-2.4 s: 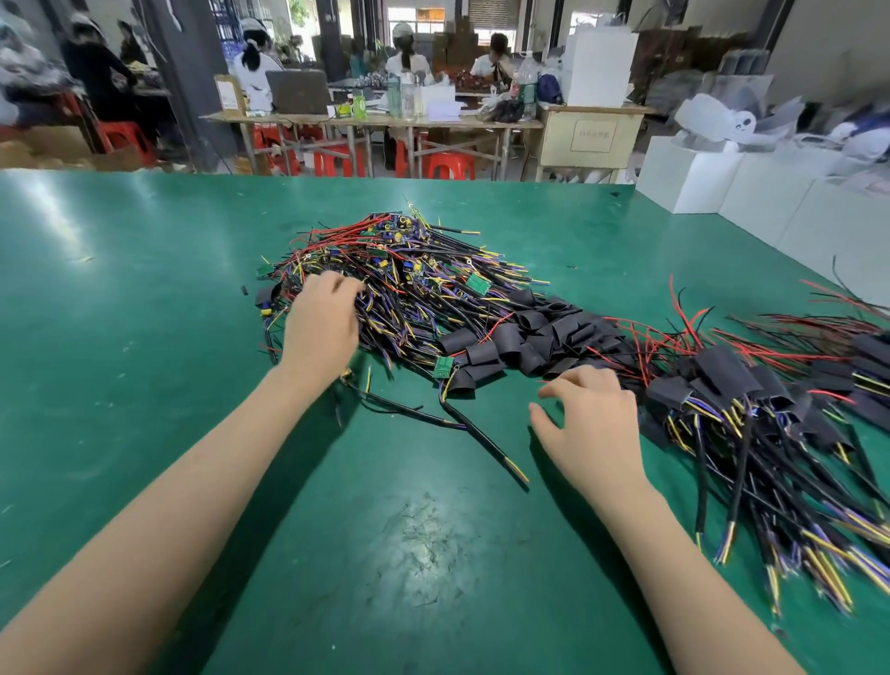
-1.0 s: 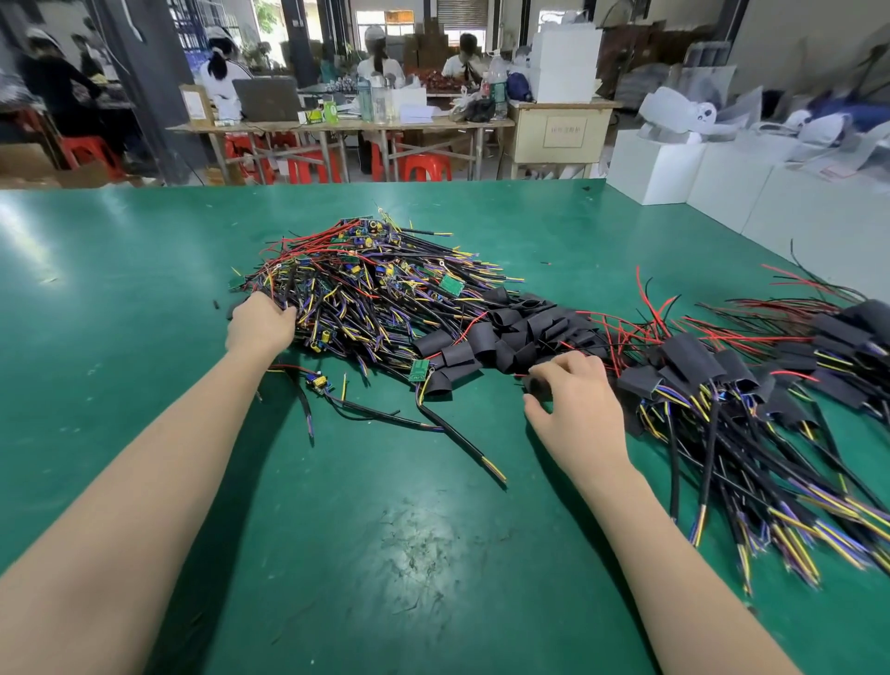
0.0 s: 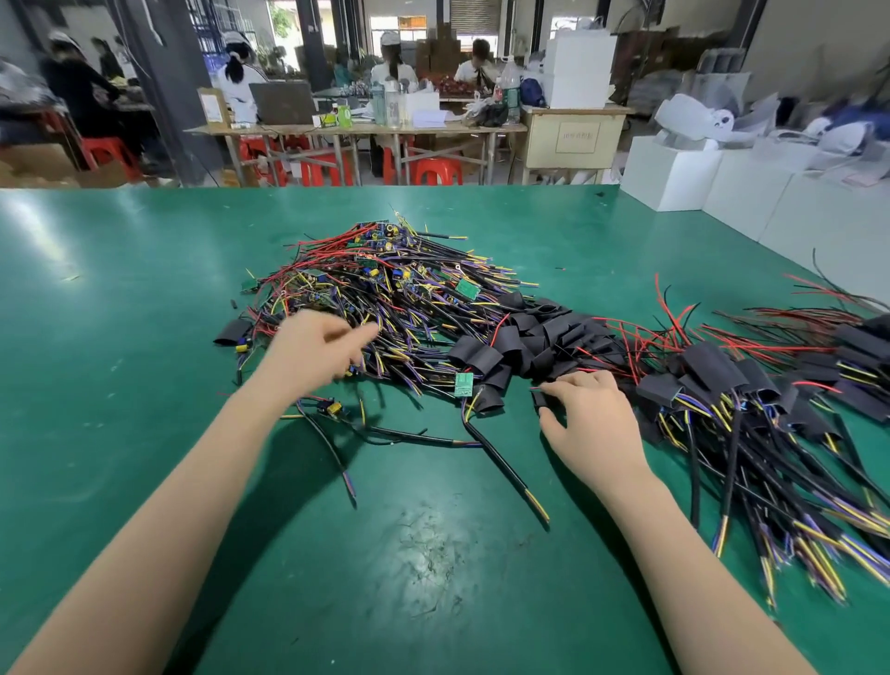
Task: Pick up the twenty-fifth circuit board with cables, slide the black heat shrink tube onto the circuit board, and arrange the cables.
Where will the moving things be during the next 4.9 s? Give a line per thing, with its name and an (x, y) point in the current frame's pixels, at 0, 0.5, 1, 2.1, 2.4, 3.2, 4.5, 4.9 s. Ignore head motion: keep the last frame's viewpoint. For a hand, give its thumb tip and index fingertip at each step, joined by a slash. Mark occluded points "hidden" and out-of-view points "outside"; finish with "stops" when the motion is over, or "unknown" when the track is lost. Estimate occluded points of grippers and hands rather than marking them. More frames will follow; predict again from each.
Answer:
green circuit board with cables: hidden (307, 296) (318, 265) (346, 352) (348, 355) (353, 369) (438, 432) (437, 435)
black heat shrink tube: (544, 399) (549, 406) (548, 410) (519, 396) (509, 401) (508, 405) (471, 432) (472, 432)
left hand: (372, 327)/(357, 363) (300, 301)/(321, 288) (323, 281)/(328, 247) (353, 372)/(346, 345) (356, 375)/(347, 349) (368, 386)/(360, 359) (445, 447)/(444, 427) (453, 449)/(441, 436)
right hand: (544, 402)/(543, 383) (536, 409)/(535, 387) (537, 410)/(534, 400) (515, 412)/(513, 385) (507, 416)/(506, 388) (510, 423)/(503, 394) (474, 444)/(460, 418) (475, 443)/(459, 417)

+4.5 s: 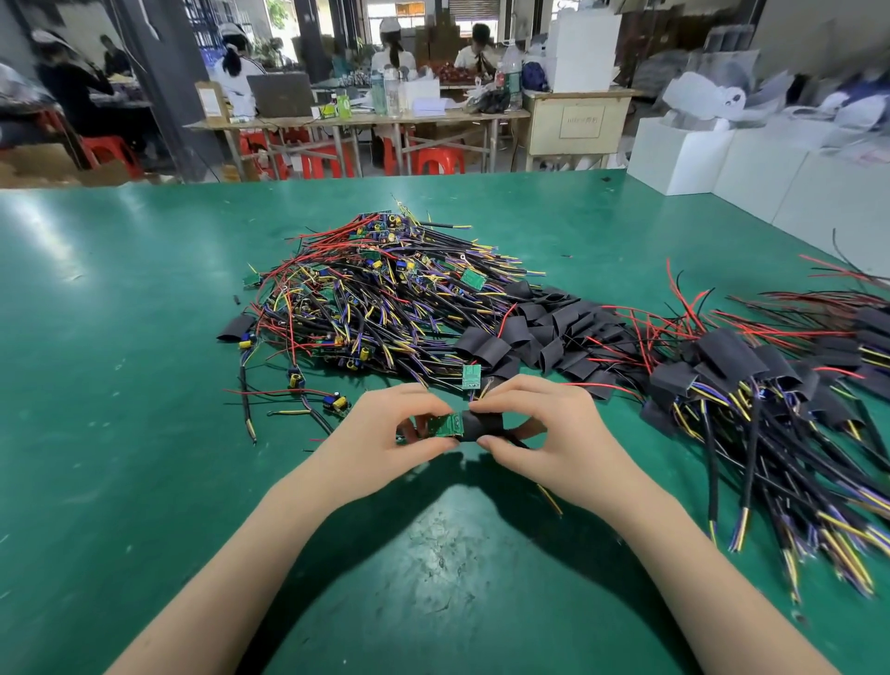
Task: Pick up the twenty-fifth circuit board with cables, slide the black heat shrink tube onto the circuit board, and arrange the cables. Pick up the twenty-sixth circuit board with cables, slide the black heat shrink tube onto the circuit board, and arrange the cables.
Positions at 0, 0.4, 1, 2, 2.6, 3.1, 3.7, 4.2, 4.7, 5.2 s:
green circuit board with cables: (448, 425) (447, 428) (451, 417) (468, 409) (463, 404) (460, 405) (625, 306) (767, 352) (759, 353) (759, 353)
black heat shrink tube: (481, 425) (483, 425) (483, 421) (475, 409) (466, 403) (462, 405) (625, 306) (767, 352) (759, 353) (759, 353)
left hand: (455, 440)/(454, 420) (463, 442)/(451, 429) (450, 436)/(464, 404) (449, 425)/(450, 398) (444, 420)/(439, 397) (437, 412)/(441, 388) (411, 378)/(421, 368) (414, 383)/(426, 377) (390, 380)/(402, 374) (320, 311)/(331, 296)
right hand: (485, 436)/(470, 410) (486, 436)/(469, 409) (484, 436)/(469, 408) (470, 421)/(470, 390) (492, 401)/(482, 411) (486, 409)/(471, 405) (634, 319)/(646, 301) (772, 349)/(809, 340) (498, 409)/(490, 377) (498, 410)/(493, 366)

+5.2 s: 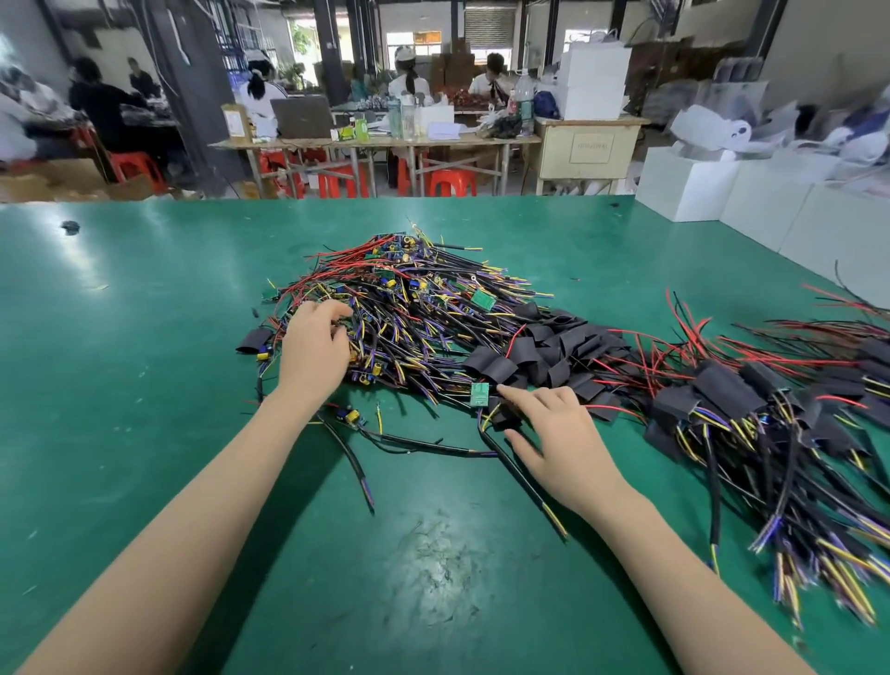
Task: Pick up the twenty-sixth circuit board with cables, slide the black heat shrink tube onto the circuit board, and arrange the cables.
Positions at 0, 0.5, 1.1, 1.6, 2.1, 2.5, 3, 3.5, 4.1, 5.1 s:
green circuit board with cables: hidden hidden hidden hidden (320, 330) (355, 386) (356, 399) (357, 372) (402, 414) (448, 441)
black heat shrink tube: (508, 415) (520, 417) (512, 415) (516, 417) (528, 417) (534, 422) (532, 422) (522, 408) (509, 426) (495, 439)
left hand: (335, 326)/(346, 312) (346, 317)/(338, 334) (427, 408)/(397, 436) (325, 355)/(316, 325) (322, 333)/(328, 335) (400, 378)/(394, 389) (393, 403)/(395, 406) (372, 367)/(384, 366) (436, 418)/(438, 424) (449, 446)/(449, 425)
right hand: (505, 427)/(500, 384) (506, 427)/(515, 416) (508, 426)/(499, 401) (502, 427)/(504, 406) (515, 422)/(516, 407) (512, 418)/(517, 406) (521, 429)/(521, 397) (518, 420)/(516, 394) (503, 439)/(496, 413) (495, 454)/(484, 430)

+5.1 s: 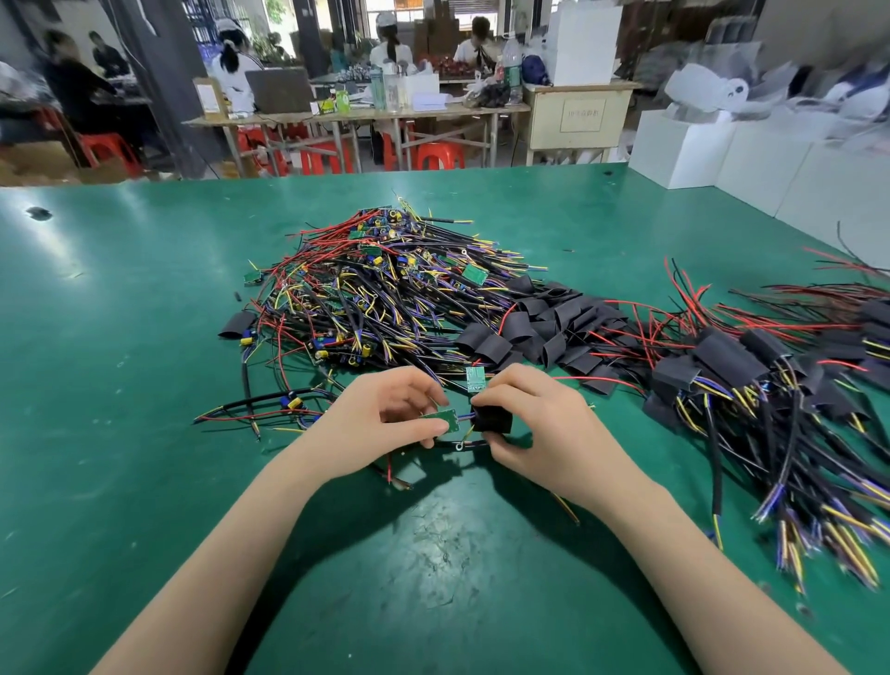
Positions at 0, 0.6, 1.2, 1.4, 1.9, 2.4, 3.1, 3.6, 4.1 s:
green circuit board with cables: (442, 422) (449, 415) (445, 404) (444, 406) (444, 409) (447, 414) (443, 399) stops
black heat shrink tube: (491, 418) (488, 414) (483, 405) (481, 408) (479, 411) (478, 410) (479, 409) (481, 400) (482, 398)
left hand: (443, 427)/(443, 406) (449, 421)/(453, 409) (453, 421)/(457, 389) (453, 419)/(459, 389) (452, 427)/(453, 382) (453, 425)/(459, 400) (450, 415)/(451, 388) stops
right hand: (491, 433)/(479, 409) (482, 428)/(474, 400) (478, 420)/(474, 379) (475, 421)/(475, 386) (477, 424)/(467, 394) (484, 420)/(477, 402) (476, 425)/(477, 400) (484, 413)/(481, 390) (482, 412)/(480, 386)

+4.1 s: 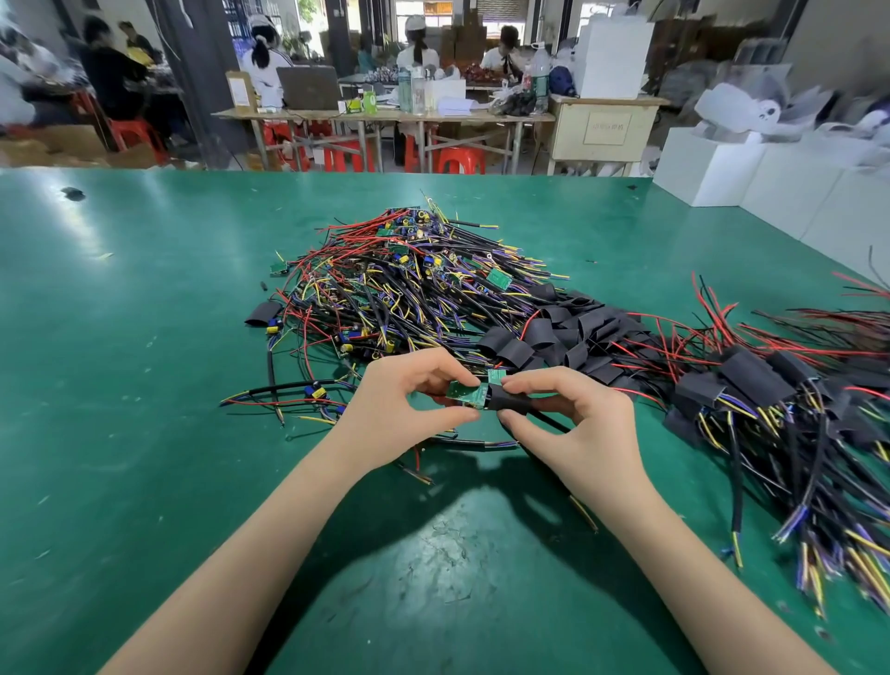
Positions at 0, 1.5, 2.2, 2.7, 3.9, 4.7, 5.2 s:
green circuit board with cables: (469, 394) (470, 404) (468, 411) (468, 412) (479, 407) (489, 414) (489, 409)
black heat shrink tube: (508, 399) (498, 412) (499, 412) (501, 415) (505, 412) (506, 417) (500, 412)
left hand: (478, 413)/(475, 386) (477, 386)/(467, 412) (477, 390)/(466, 421) (476, 389)/(467, 419) (469, 406)/(467, 394) (476, 419)/(465, 409) (472, 411)/(463, 399)
right hand: (507, 414)/(507, 388) (491, 432)/(485, 385) (494, 432)/(486, 387) (497, 435)/(485, 397) (503, 432)/(493, 397) (505, 435)/(494, 401) (493, 434)/(494, 393)

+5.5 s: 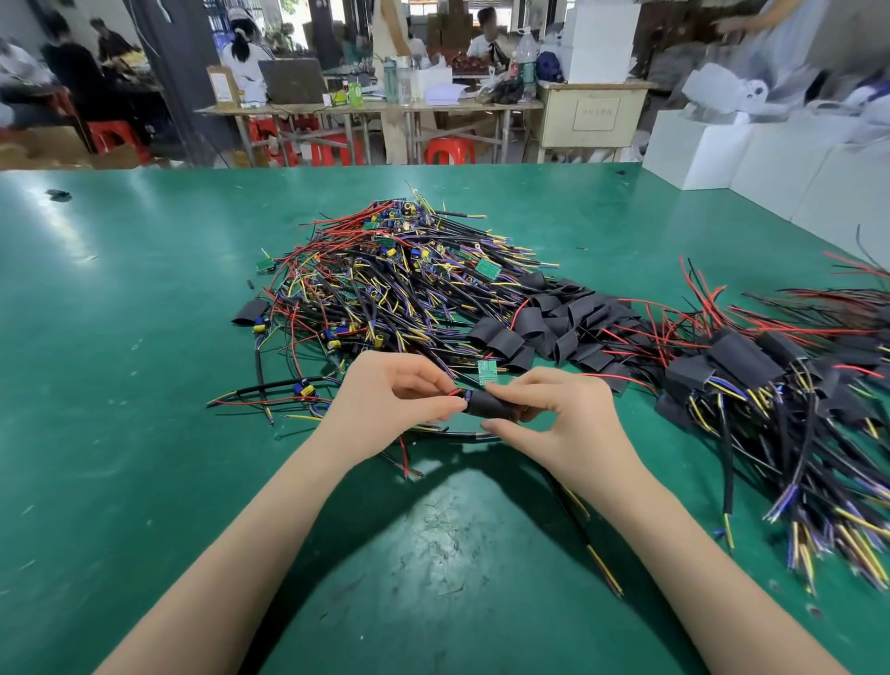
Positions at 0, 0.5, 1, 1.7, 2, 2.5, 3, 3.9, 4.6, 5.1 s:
green circuit board with cables: (480, 402) (478, 384) (484, 397) (486, 404) (485, 408) (491, 414) (494, 411) (491, 383) (483, 372) (484, 375)
black heat shrink tube: (489, 405) (482, 386) (489, 397) (492, 404) (490, 409) (497, 415) (500, 412) (492, 384) (483, 372) (484, 375)
left hand: (460, 403)/(451, 395) (455, 387)/(446, 379) (458, 399)/(456, 395) (468, 399)/(463, 399) (467, 407)/(465, 407) (468, 415)/(466, 407) (472, 411)/(474, 402) (491, 412)/(476, 359) (481, 400)/(477, 358) (482, 405)/(482, 363)
right hand: (484, 425)/(484, 387) (483, 416)/(494, 391) (495, 408)/(515, 422) (497, 425)/(485, 385) (493, 424)/(484, 383) (485, 432)/(475, 397) (478, 426)/(478, 406) (500, 378)/(495, 361) (497, 394)/(482, 359) (495, 396)/(482, 356)

